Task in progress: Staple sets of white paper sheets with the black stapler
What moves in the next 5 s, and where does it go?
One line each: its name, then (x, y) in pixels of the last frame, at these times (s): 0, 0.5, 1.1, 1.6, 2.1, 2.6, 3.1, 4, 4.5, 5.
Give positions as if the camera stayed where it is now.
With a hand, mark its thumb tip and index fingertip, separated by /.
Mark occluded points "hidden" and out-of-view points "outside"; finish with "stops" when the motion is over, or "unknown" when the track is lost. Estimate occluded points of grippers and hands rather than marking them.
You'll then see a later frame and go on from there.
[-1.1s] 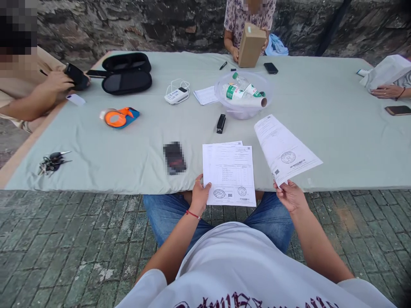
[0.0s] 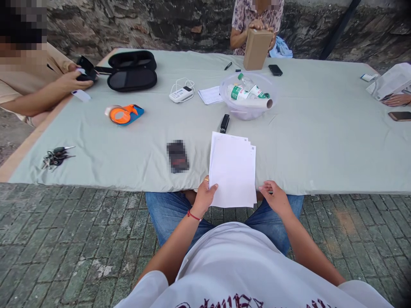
stack of white paper sheets: (232, 171) (268, 177) (257, 157) (256, 172) (268, 163) (240, 175) (240, 176) (250, 175) (250, 178) (246, 182)
left hand: (219, 184)/(217, 175) (231, 187)/(235, 187) (228, 167)/(222, 153) (233, 168)/(235, 159) (227, 169)/(229, 164) (229, 180)/(230, 179) (229, 180)/(229, 178) (236, 157)/(240, 157) stops
right hand: (259, 189)/(262, 184) (264, 185)/(255, 171) (264, 167)/(263, 155) unknown

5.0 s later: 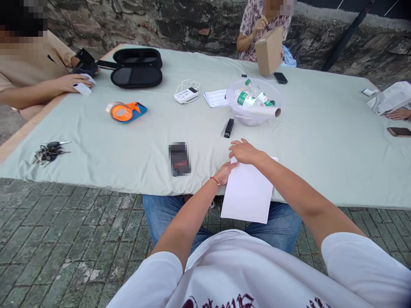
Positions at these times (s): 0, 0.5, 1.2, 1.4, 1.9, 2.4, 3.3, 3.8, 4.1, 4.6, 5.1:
stack of white paper sheets: (249, 190) (250, 185) (250, 181) stops
right hand: (235, 155)/(227, 158) (276, 143)/(273, 139) (262, 151)/(263, 141) (257, 149)/(252, 146) (255, 146)/(252, 151) (266, 143)/(261, 147) (264, 153)/(259, 150) (267, 152)/(265, 156) (269, 150)/(267, 152) (269, 154)/(260, 157) (260, 159)/(257, 160)

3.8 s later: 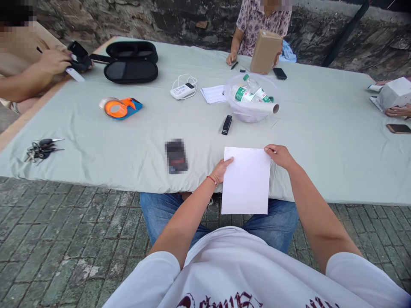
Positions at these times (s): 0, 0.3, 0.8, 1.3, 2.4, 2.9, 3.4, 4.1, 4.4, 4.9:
stack of white paper sheets: (246, 180) (247, 180) (247, 178) (248, 178) (247, 180) (247, 182) (246, 184) (244, 183) (245, 179) (250, 165)
right hand: (266, 149)/(263, 153) (268, 147)/(265, 149) (267, 151)/(258, 154) (258, 156)/(255, 157) (261, 149)/(257, 147) (230, 147)/(230, 152) (228, 149)/(228, 154) (231, 147)/(231, 150) (235, 140)/(233, 142) (270, 171)/(263, 164)

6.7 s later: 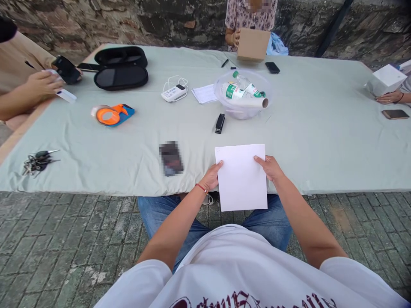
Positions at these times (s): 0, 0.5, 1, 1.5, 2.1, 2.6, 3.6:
stack of white paper sheets: (242, 176) (241, 180) (240, 181) (239, 182) (238, 182) (238, 183) (237, 185)
right hand: (255, 157)/(253, 160) (250, 146)/(250, 136) (227, 152)/(215, 148) (224, 154)/(213, 151) (228, 152)/(223, 153) (225, 154)/(227, 158) (217, 154)/(219, 156)

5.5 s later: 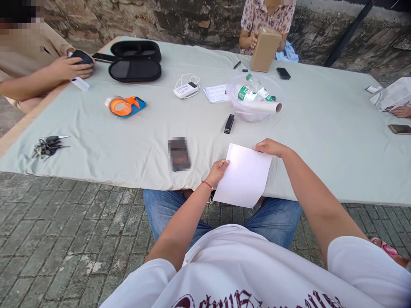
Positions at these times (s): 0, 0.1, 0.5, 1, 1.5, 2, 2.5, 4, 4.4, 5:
stack of white paper sheets: (243, 175) (243, 176) (243, 175) (243, 173) (245, 174) (245, 171) (245, 173) (244, 176) (243, 169) (240, 160)
left hand: (231, 160)/(229, 167) (230, 160)/(230, 166) (230, 160)/(228, 166) (228, 158)/(229, 162) (228, 145)/(226, 151) (228, 139)/(223, 145) (225, 142)/(226, 148) (227, 144)/(228, 148) (229, 144)/(227, 149) (226, 141)/(223, 144)
right hand: (253, 149)/(258, 152) (258, 153)/(261, 155) (265, 157)/(266, 162) (265, 160)/(260, 163) (262, 163)/(259, 164) (260, 158)/(257, 160) (262, 157)/(259, 156) (262, 157)/(259, 159) (262, 152)/(261, 154) (261, 143)/(259, 147)

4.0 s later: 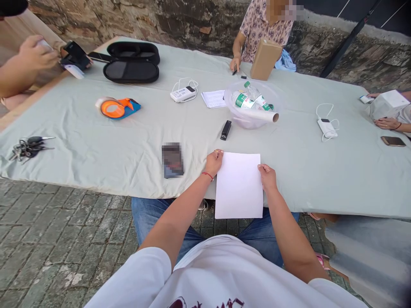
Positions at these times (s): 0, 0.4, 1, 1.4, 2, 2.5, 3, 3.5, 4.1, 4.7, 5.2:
stack of white paper sheets: (239, 185) (239, 177) (236, 168) (237, 174) (240, 170) (240, 174) (238, 175) (237, 176) (231, 174) (225, 170) (226, 169)
left hand: (223, 152)/(224, 155) (225, 151)/(223, 156) (222, 148)/(219, 151) (220, 142)/(216, 147) (226, 149)/(227, 150) (225, 154)/(229, 154) (225, 155)/(228, 155) (225, 155)/(228, 155) (225, 155)/(226, 159) (221, 150)/(224, 152) (216, 154)/(215, 154)
right hand: (258, 165)/(256, 167) (259, 160)/(257, 162) (257, 151)/(255, 154) (257, 154)/(255, 157) (262, 152)/(259, 155) (227, 142)/(221, 137) (221, 143)/(218, 145) (220, 140)/(223, 147) (226, 137)/(228, 143) stops

